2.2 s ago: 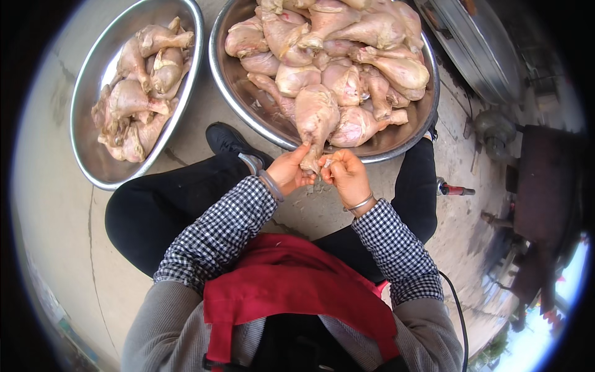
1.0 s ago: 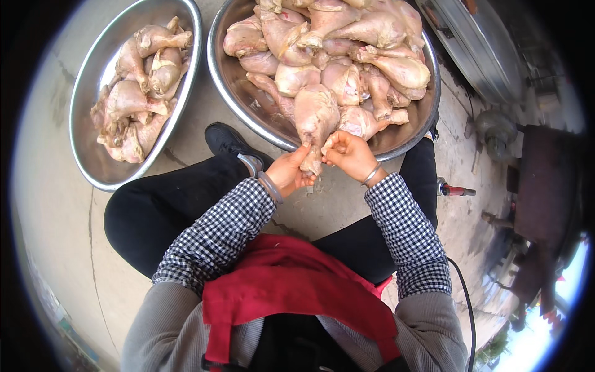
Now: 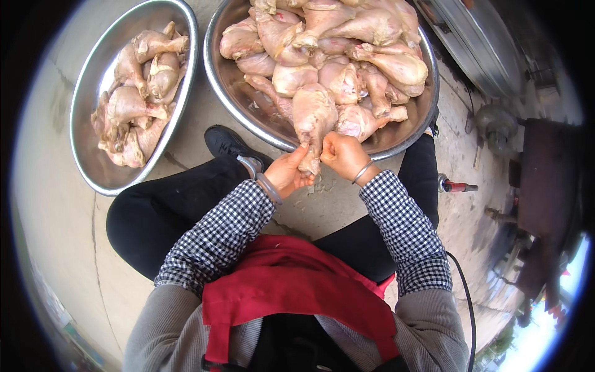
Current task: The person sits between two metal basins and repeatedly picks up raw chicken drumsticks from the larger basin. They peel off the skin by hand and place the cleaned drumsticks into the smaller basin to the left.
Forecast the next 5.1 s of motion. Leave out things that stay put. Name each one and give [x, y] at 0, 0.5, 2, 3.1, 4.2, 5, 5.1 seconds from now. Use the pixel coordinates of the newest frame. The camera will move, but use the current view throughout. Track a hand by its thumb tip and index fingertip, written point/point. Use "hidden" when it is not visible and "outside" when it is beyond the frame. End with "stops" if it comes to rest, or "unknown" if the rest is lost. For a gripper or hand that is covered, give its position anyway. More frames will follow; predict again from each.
right hand: [323, 151]/[328, 151] [320, 160]/[322, 157] [321, 143]/[321, 144] [319, 145]/[322, 142] [328, 133]/[332, 132] [322, 164]/[326, 158] [322, 164]/[327, 160]

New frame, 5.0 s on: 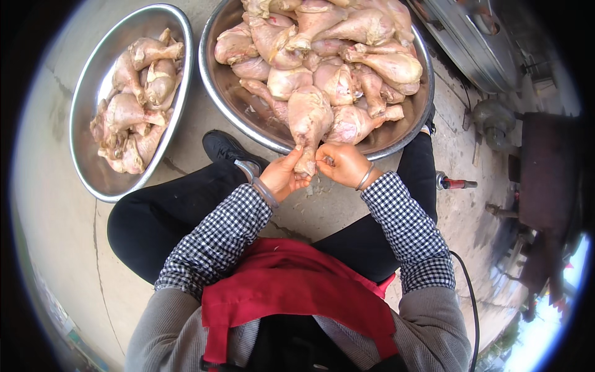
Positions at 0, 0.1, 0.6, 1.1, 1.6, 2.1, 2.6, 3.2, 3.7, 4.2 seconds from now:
left hand: [297, 145]/[313, 157] [297, 146]/[313, 157] [295, 145]/[309, 158] [288, 142]/[305, 155] [283, 142]/[298, 154] [283, 142]/[299, 155] [281, 142]/[297, 154] [277, 135]/[293, 149] [289, 147]/[291, 157] [289, 147]/[292, 158]
right hand: [318, 165]/[322, 159] [319, 165]/[323, 161] [320, 164]/[321, 163] [306, 161]/[303, 165] [302, 161]/[306, 163] [304, 162]/[300, 162] [300, 160]/[301, 164] [304, 157]/[301, 161] [295, 157]/[292, 163] [292, 158]/[293, 163]

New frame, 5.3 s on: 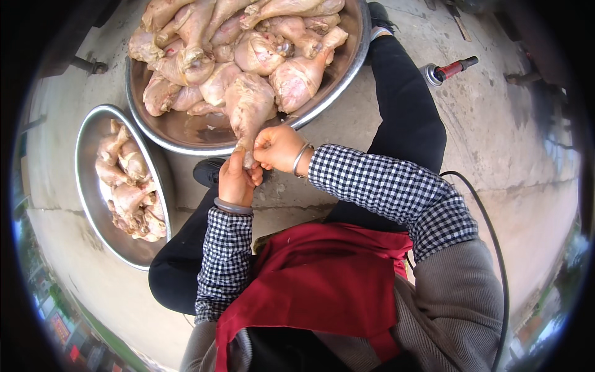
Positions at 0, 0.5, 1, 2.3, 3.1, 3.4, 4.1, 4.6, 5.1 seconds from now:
left hand: [237, 146]/[253, 149] [238, 146]/[255, 148] [241, 146]/[257, 150] [219, 150]/[261, 147] [222, 147]/[264, 146] [225, 146]/[264, 146] stops
right hand: [253, 153]/[258, 155] [257, 153]/[257, 148] [259, 152]/[259, 145] [267, 136]/[264, 130] [268, 120]/[269, 119] [260, 141]/[260, 138] [254, 139]/[259, 136] [256, 143]/[255, 140] [251, 144]/[254, 138]

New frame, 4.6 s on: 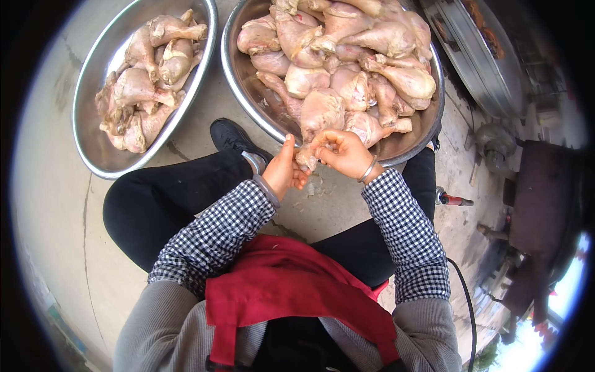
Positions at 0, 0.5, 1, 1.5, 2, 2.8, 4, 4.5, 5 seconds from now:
left hand: [288, 133]/[312, 160] [289, 133]/[312, 159] [292, 131]/[301, 149] [311, 148]/[294, 138] [311, 152]/[297, 140] stops
right hand: [317, 154]/[317, 151] [311, 151]/[314, 149] [324, 183]/[332, 184] [317, 195]/[314, 183] [323, 135]/[327, 130] [321, 133]/[324, 127] [324, 135]/[327, 132] [327, 128]/[327, 130] [322, 134]/[325, 132]

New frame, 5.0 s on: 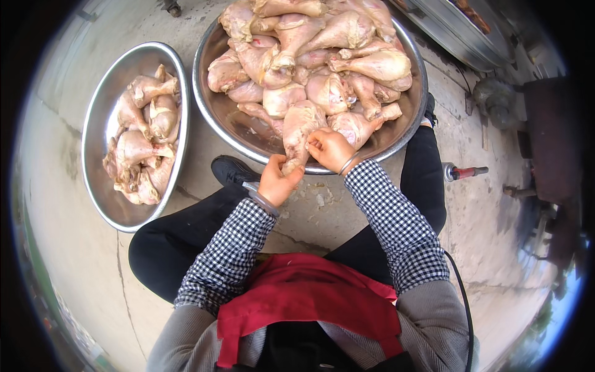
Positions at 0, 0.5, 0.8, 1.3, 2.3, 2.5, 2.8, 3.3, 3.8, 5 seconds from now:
right hand: [308, 146]/[311, 143] [322, 129]/[325, 129] [318, 132]/[318, 133] [310, 133]/[313, 131] [310, 132]/[311, 127] [309, 130]/[313, 126] [321, 106]/[325, 103] [314, 133]/[311, 126] [314, 103]/[316, 100] [319, 105]/[318, 108]

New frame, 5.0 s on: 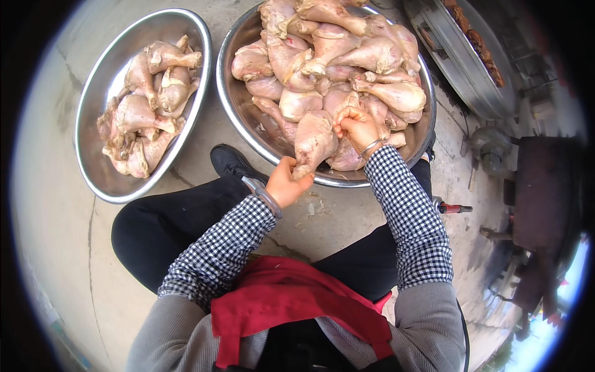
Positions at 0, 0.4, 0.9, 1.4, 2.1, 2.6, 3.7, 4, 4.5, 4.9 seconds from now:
right hand: [337, 118]/[336, 121] [321, 144]/[322, 141] [322, 138]/[327, 137] [309, 131]/[318, 130] [333, 137]/[331, 134] [328, 137]/[333, 134] [320, 162]/[321, 156] [318, 160]/[321, 157] stops

